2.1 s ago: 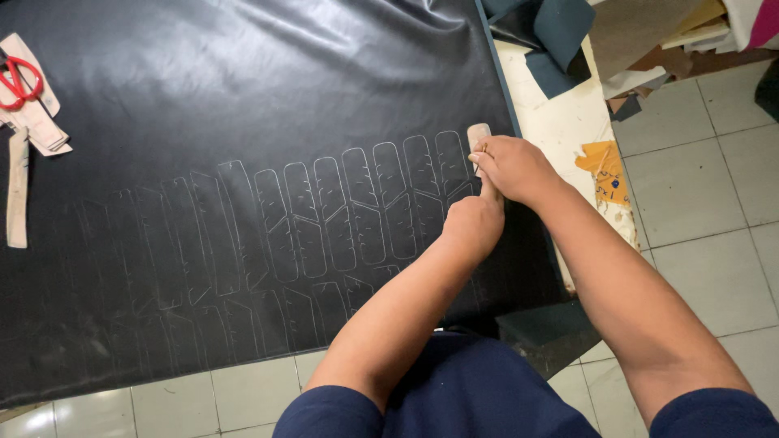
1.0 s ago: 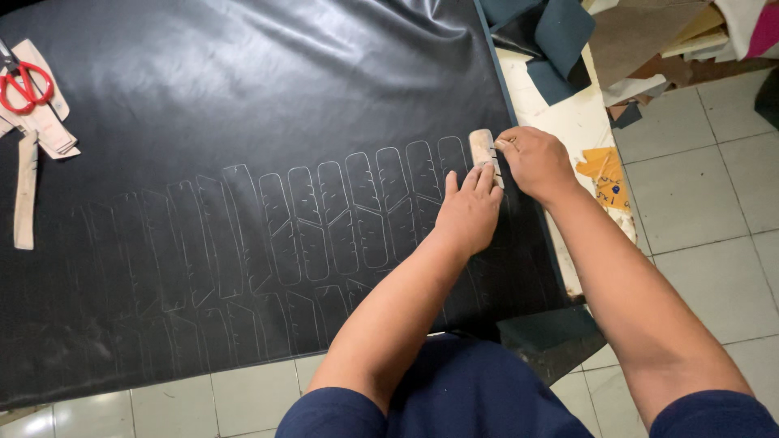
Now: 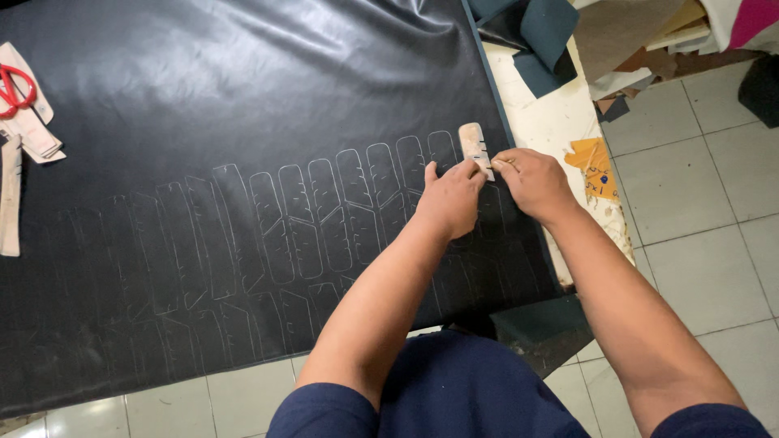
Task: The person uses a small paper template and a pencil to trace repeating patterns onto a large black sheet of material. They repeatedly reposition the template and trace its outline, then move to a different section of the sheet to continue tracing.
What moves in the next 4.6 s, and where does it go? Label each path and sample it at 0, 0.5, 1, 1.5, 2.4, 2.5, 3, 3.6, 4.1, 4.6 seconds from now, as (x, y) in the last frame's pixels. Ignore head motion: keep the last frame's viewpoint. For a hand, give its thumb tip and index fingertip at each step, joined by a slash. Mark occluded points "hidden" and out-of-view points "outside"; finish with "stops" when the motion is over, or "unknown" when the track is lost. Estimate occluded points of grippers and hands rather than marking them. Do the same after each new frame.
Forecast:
small notched paper template: (475, 150) (476, 152) (474, 150) (475, 151) (448, 151) (447, 152) (348, 227) (318, 238) (271, 244) (271, 244)
thin yellow pencil: (504, 162) (513, 182) (506, 167) (503, 155) hidden hidden hidden hidden (372, 237) (479, 206)
left hand: (464, 204)/(482, 179) (451, 189)/(481, 163) (446, 193)/(477, 167) (455, 196)/(477, 176) (247, 253)/(225, 229) (211, 259)/(186, 238) (168, 268)/(146, 245) (169, 263)/(149, 241) (180, 266)/(155, 244) (183, 268)/(159, 245)
right hand: (498, 163)/(497, 159) (506, 182)/(506, 177) (501, 165)/(500, 161) (496, 154)/(495, 152) (443, 173)/(465, 157) (442, 173)/(467, 157) (342, 242)/(354, 236) (312, 256)/(326, 240) (371, 209)/(358, 223) (462, 198)/(468, 192)

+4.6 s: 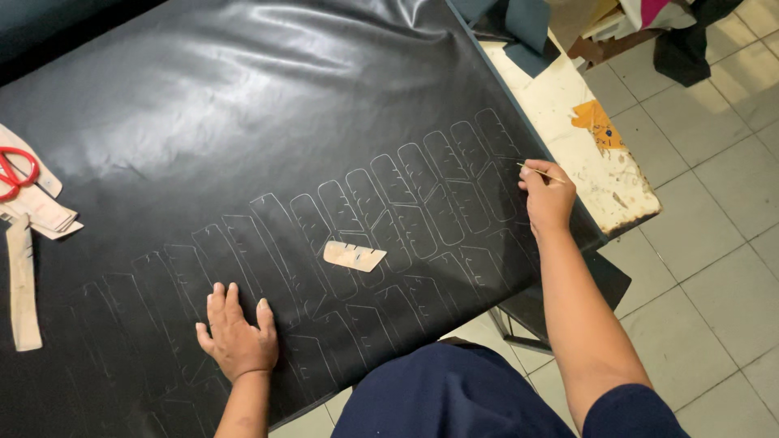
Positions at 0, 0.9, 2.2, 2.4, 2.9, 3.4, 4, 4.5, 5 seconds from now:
thin yellow pencil: (542, 173) (536, 169) (505, 169) (503, 168) (511, 176) (505, 177) (477, 182) (480, 189) (453, 191)
right hand: (524, 170)/(527, 164) (522, 164)/(522, 164) (492, 166)/(496, 168) (491, 165)/(495, 168) (498, 172)/(502, 175) (492, 175)/(496, 176) (466, 180)/(468, 182) (468, 187)/(472, 189) (439, 190)/(443, 190)

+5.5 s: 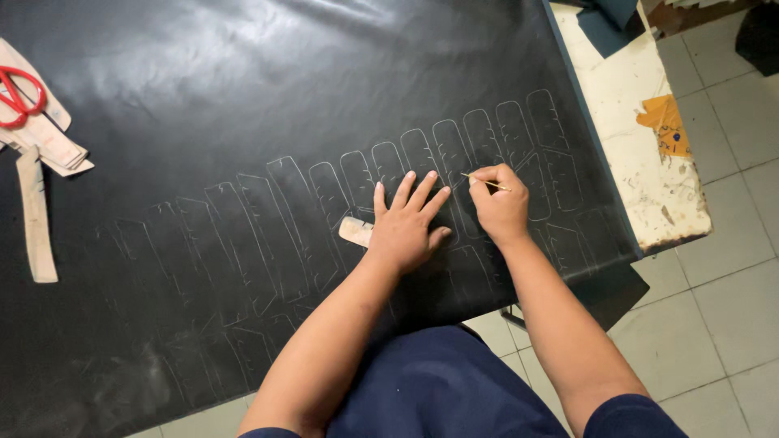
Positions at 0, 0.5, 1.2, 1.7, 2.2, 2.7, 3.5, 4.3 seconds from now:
thin yellow pencil: (484, 181) (490, 191) (454, 189) (453, 202) (431, 204) (419, 209) (414, 212) (387, 216)
left hand: (448, 233)/(446, 188) (447, 233)/(444, 191) (352, 241)/(339, 208) (350, 243)/(336, 210) (349, 246)/(336, 210) (348, 245)/(335, 209) (334, 245)/(321, 212) (268, 256)/(248, 231)
right hand: (475, 178)/(478, 176) (481, 187)/(485, 186) (445, 187)/(447, 185) (442, 201)/(446, 198) (419, 204)/(421, 200) (409, 207)/(411, 206) (401, 210)/(403, 208) (376, 218)/(376, 215)

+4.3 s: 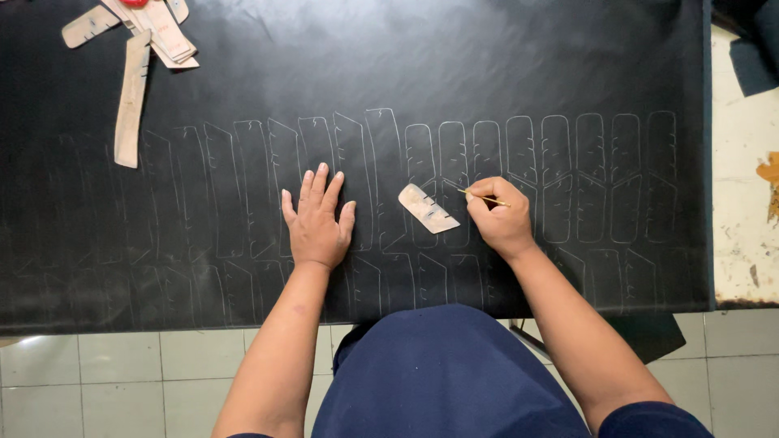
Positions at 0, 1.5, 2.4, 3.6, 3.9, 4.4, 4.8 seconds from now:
small notched paper template: (428, 208) (329, 223) (364, 229) (559, 136) stops
thin yellow pencil: (483, 197) (447, 187) (448, 219) hidden hidden (431, 183) (429, 185)
large black leather sheet: (355, 156) (355, 156) (355, 156) (357, 118) (341, 113) (328, 137) (337, 130)
left hand: (352, 204)/(339, 174) (319, 213)/(308, 224) (358, 222)/(355, 228) (267, 226)/(241, 191) (254, 224)/(228, 189) (262, 225)/(234, 190) (266, 222)/(240, 186)
right hand: (471, 196)/(473, 193) (433, 186)/(435, 184) (454, 208)/(443, 218) (443, 186)/(445, 158) (430, 159)/(431, 133) (427, 173)/(427, 150) (427, 180)/(428, 155)

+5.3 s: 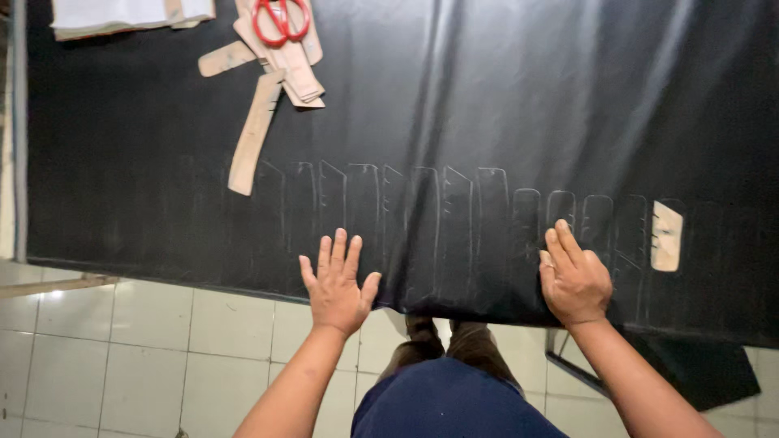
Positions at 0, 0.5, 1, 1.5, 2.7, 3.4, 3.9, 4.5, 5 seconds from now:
small notched paper template: (666, 236) (666, 236) (666, 236) (666, 236) (666, 236) (666, 236) (666, 236) (663, 202) (564, 120)
thin yellow pencil: (548, 264) (525, 234) hidden hidden hidden hidden hidden hidden hidden
large black leather sheet: (414, 158) (389, 124) (383, 77) (398, 60) (481, 101) (540, 103) (511, 105) (418, 106) (418, 106)
left hand: (376, 280)/(356, 242) (367, 183)/(348, 146) (345, 97)/(324, 60) (357, 92)/(337, 57) (388, 140)/(366, 112) (536, 210)/(520, 179) (549, 223)/(522, 185) (443, 233)/(441, 205) (325, 219)/(313, 180)
right hand: (545, 260)/(549, 238) (520, 222)/(522, 206) (499, 77)/(516, 52) (515, 84)/(531, 59) (748, 185)/outside outside outside (658, 210)/(669, 210) (561, 113)/(563, 101)

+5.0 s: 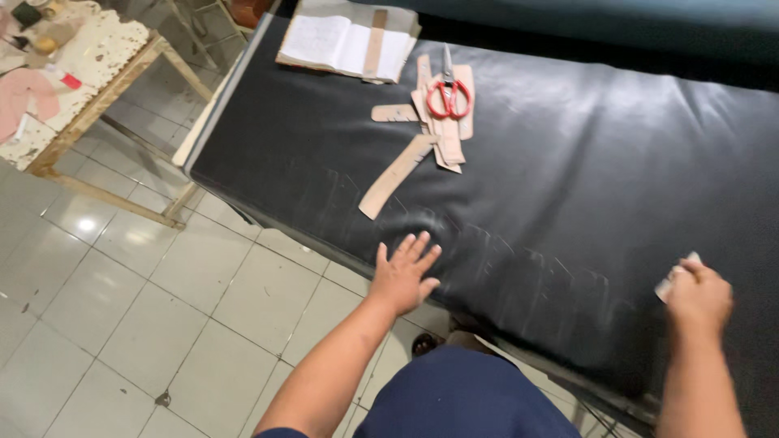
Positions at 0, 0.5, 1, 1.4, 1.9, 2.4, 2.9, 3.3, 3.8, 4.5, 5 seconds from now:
small notched paper template: (676, 277) (445, 144) hidden hidden hidden hidden hidden hidden hidden hidden (408, 126)
large black leather sheet: (505, 207) (505, 207) (505, 207) (505, 207) (505, 207) (505, 207) (340, 87) (336, 97) (334, 84) (324, 66) (348, 123)
teal-backed roll of material: (584, 27) (584, 27) (584, 27) outside outside outside outside outside outside outside hidden
left hand: (435, 285)/(437, 247) (392, 202)/(393, 196) (263, 101)/(250, 81) (268, 113)/(254, 93) (263, 121)/(252, 105) (261, 124)/(252, 111) (235, 105)/(219, 102) (243, 128)/(237, 129) (250, 121)/(241, 119) (222, 85)/(214, 83) (193, 131)/(197, 137)
right hand: (679, 272)/(682, 262) (435, 139)/(442, 128) outside outside outside outside outside outside outside (401, 104)/(414, 102) (359, 172)/(374, 165)

